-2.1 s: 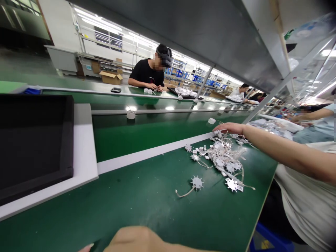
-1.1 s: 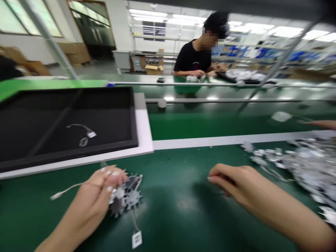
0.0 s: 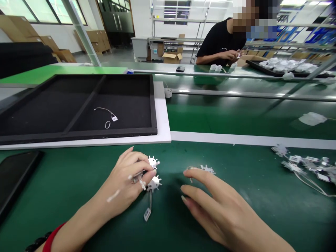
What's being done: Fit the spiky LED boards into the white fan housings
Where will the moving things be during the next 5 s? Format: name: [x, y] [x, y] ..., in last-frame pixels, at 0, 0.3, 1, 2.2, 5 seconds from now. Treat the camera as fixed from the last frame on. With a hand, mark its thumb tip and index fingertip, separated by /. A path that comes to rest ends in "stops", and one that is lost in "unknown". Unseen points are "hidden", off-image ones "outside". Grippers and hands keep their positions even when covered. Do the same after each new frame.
spiky LED board with wire: [207, 171] [205, 170] [187, 169] stops
bunch of spiky LED boards: [151, 175] [142, 175] [111, 166] [118, 174] [118, 174]
white round fan housing: [312, 119] [312, 119] [312, 119] [312, 119] [190, 108]
left hand: [151, 171]/[151, 177] [139, 157]/[142, 166] [91, 129]/[98, 140] [112, 182]/[124, 177] [130, 186]/[126, 207]
right hand: [191, 194]/[183, 192] [196, 191]/[187, 190] [213, 189]/[199, 179] [192, 172]/[189, 162] [181, 84]/[183, 82]

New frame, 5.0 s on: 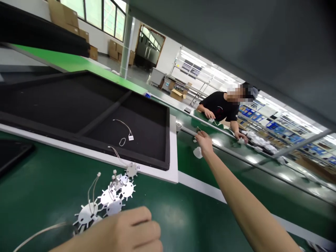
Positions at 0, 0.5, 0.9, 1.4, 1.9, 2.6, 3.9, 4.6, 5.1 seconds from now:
white round fan housing: [198, 152] [180, 133] [192, 134] [208, 226] [219, 250] [202, 238] [199, 230] [191, 222] outside
white round fan housing: [178, 127] [179, 125] [183, 128] [184, 230] [177, 243] [177, 243] [168, 214] [168, 213] [165, 211]
right hand: [196, 129]/[197, 128] [178, 112]/[180, 112] [193, 114]/[194, 114] [214, 210]/[206, 205] [256, 243]/[251, 231] outside/[201, 200] [214, 235]/[200, 204] [208, 237]/[197, 206] outside/[198, 219]

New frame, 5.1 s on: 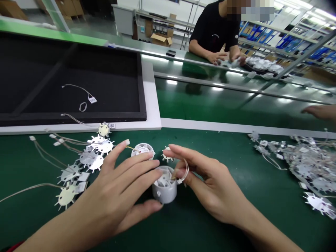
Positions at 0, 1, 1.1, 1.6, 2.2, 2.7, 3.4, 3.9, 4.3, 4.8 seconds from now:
spiky LED board with wire: [168, 154] [168, 154] [168, 154] [168, 154] [168, 154] [168, 154] [184, 146] [160, 191] [157, 187] [154, 193]
white round fan housing: [165, 185] [152, 200] [152, 198] [149, 195] [149, 198] [146, 206] [147, 208] [138, 209] stops
left hand: [160, 195]/[161, 177] [154, 199]/[163, 185] [156, 198]/[160, 184] [163, 207]/[155, 183] [157, 210]/[154, 187] [148, 204]/[155, 203] [159, 218]/[159, 198] [159, 236]/[161, 173] [155, 199]/[160, 193] [155, 184]/[156, 185]
right hand: [180, 169]/[163, 146] [209, 135]/[213, 114] [217, 147]/[223, 125] [170, 185]/[162, 186] [156, 187]/[169, 200] [190, 151]/[184, 151] [193, 147]/[192, 152] [164, 193]/[171, 202] [161, 184]/[164, 198] [161, 215]/[151, 180]

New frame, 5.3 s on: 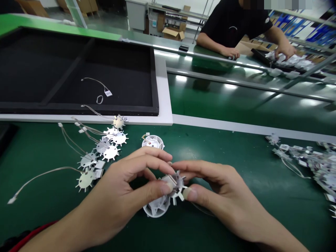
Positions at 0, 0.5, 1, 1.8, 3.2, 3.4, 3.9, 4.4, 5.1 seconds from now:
spiky LED board with wire: [176, 187] [182, 200] [184, 205] [171, 177] [164, 174] [165, 172] [169, 180] stops
left hand: [171, 181]/[172, 180] [167, 194]/[183, 209] [160, 205]/[177, 205] [164, 188]/[170, 172] [167, 189]/[172, 159] [159, 179]/[177, 154] [166, 193]/[181, 162] [176, 173]/[176, 175] [175, 175]/[175, 175]
right hand: [176, 195]/[167, 165] [182, 181]/[159, 181] [188, 197]/[168, 184] [181, 189]/[170, 177] unknown

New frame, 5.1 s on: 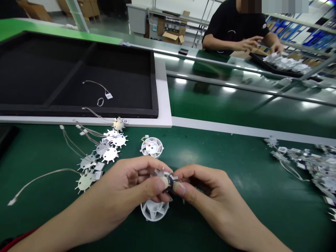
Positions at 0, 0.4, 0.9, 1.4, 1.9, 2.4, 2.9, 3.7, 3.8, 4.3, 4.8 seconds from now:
spiky LED board with wire: [167, 181] [166, 188] [167, 189] [171, 178] [170, 189] [164, 185] [165, 184] [166, 183] stops
white round fan housing: [154, 203] [154, 203] [154, 203] [154, 203] [160, 189] [162, 185] [163, 185] [165, 185] [165, 184] [167, 183] [168, 184]
left hand: [173, 177]/[173, 177] [178, 180]/[173, 186] [180, 181]/[170, 189] [165, 169]/[158, 163] [160, 210]/[167, 165] [156, 193]/[167, 183] [158, 190]/[171, 179] [161, 199]/[171, 169] [163, 196]/[172, 176] [162, 191]/[175, 181] [153, 189]/[168, 174]
right hand: [162, 188]/[160, 190] [172, 185]/[164, 204] [167, 193]/[171, 204] [170, 182]/[186, 192] [172, 189]/[191, 200] [166, 185]/[183, 200] [172, 183]/[189, 200] [175, 185]/[188, 204] [178, 184]/[184, 202] [183, 185]/[185, 199] [179, 186]/[185, 184]

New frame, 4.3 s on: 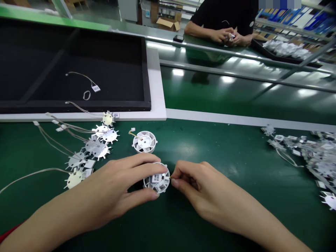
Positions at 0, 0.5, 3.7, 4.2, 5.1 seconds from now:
spiky LED board with wire: [157, 178] [155, 180] [184, 32] stops
white round fan housing: [156, 179] [155, 181] [184, 34] stops
white round fan housing: [144, 142] [144, 142] hidden [164, 171] [157, 168]
left hand: [155, 186]/[168, 175] [144, 185]/[159, 169] unknown
right hand: [177, 178]/[179, 192] [173, 180]/[179, 177] [155, 108]/[147, 106] [170, 179]/[165, 149] [172, 161]/[182, 176]

